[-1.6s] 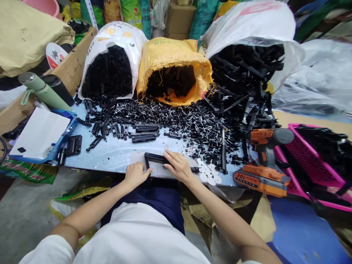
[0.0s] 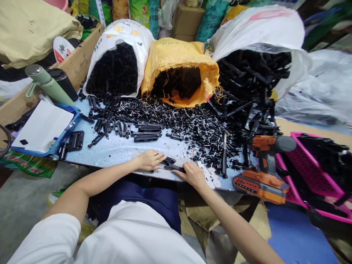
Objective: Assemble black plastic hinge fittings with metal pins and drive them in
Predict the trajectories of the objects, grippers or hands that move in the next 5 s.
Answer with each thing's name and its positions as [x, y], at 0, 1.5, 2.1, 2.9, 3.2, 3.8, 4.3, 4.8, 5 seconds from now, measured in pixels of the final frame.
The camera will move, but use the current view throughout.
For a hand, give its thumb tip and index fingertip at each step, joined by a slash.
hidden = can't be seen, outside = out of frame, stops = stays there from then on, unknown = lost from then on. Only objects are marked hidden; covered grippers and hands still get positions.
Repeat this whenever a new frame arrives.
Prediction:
black plastic hinge body: [168, 160] [148, 137] [142, 139] stops
black plastic hinge body: hidden hidden hidden [165, 157] [166, 160] [161, 155] [161, 157] [167, 148] [166, 145]
short black hinge link: hidden hidden hidden [153, 152] [155, 154] [157, 151] [152, 145] [164, 162] [163, 164]
left hand: [163, 169]/[166, 159] [152, 142]/[152, 130] [119, 99]/[118, 98] [152, 154]/[155, 147] [155, 157]/[158, 149] [156, 153]/[161, 145] [158, 155]/[166, 154] [164, 157]/[174, 156] [169, 156]/[170, 157]
right hand: [176, 172]/[185, 169] [156, 96]/[157, 93] [162, 92]/[164, 93] [163, 147]/[161, 141] [162, 157]/[159, 146] [159, 159]/[161, 144] [221, 113]/[228, 111] [224, 120]/[218, 115] [221, 114]/[218, 112]

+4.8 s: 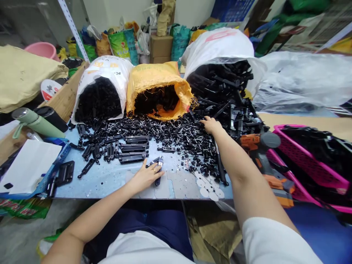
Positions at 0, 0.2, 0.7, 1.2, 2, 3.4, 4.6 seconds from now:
black plastic hinge body: [158, 164] [156, 161] [146, 175] [139, 178] [158, 174] [160, 177] [130, 191]
long black hinge arm: hidden hidden [162, 188] [161, 183] [182, 185] [175, 184] [145, 192]
left hand: [155, 176]/[164, 173] [160, 173]/[161, 174] [153, 179]/[154, 172] [157, 187]/[153, 175] [163, 143]/[165, 142] [158, 187]/[162, 175] [126, 181]/[121, 188]
right hand: [207, 126]/[201, 122] [202, 122]/[199, 121] [166, 190]/[167, 185] [162, 184]/[164, 182] [181, 159]/[180, 156] [173, 187]/[169, 177] [145, 196]/[154, 188]

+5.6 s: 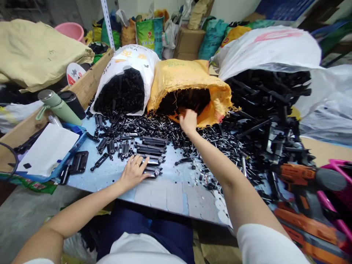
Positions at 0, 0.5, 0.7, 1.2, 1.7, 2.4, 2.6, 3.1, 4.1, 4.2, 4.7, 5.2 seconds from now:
black plastic hinge body: [150, 172] [139, 174] stops
black plastic hinge body: hidden hidden [198, 128] [188, 205] [185, 222] [184, 222] [188, 221] [176, 200] [170, 208] [171, 209] [177, 215] [177, 215]
short black hinge link: hidden hidden hidden [153, 181] [164, 188] [158, 197] hidden hidden hidden hidden hidden [158, 207]
long black hinge arm: hidden hidden hidden hidden hidden hidden hidden hidden [183, 210] [184, 209] [196, 217] [196, 217]
left hand: [150, 173]/[148, 158] [177, 164]/[176, 161] [192, 162]/[192, 161] [153, 187]/[151, 187] [164, 187]/[166, 177] [157, 191]/[156, 177] [164, 202]/[178, 199] [161, 192]/[169, 186] [171, 207]/[170, 189] [171, 207]/[169, 190] [193, 193]/[196, 183] [159, 183]/[161, 178]

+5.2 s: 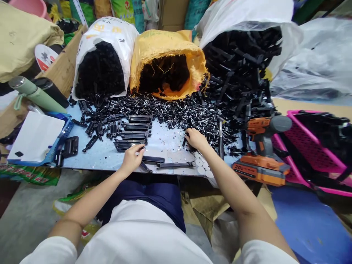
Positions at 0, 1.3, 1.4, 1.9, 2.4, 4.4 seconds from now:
black plastic hinge body: [153, 159] [145, 160] [145, 159] [147, 160] [147, 164] [131, 233]
long black hinge arm: [175, 166] [163, 165] [164, 165] [164, 165] [168, 165] hidden
left hand: [145, 149]/[147, 145] [160, 171]/[161, 159] [160, 171]/[161, 158] [162, 170]/[159, 160] [161, 162]/[159, 158] [134, 225]/[158, 202]
right hand: [186, 136]/[186, 133] [161, 161]/[165, 160] [161, 162]/[164, 161] [168, 169]/[162, 159] [166, 168]/[164, 155] unknown

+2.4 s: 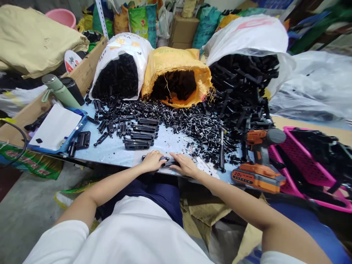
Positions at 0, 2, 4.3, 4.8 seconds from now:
orange and grey cordless drill: [260, 158] hidden [153, 109] [146, 116]
black plastic hinge body: [156, 158] [149, 202] hidden hidden
left hand: [166, 161]/[164, 158] [147, 204]/[164, 192] [161, 137]/[156, 125] [160, 150]/[152, 136]

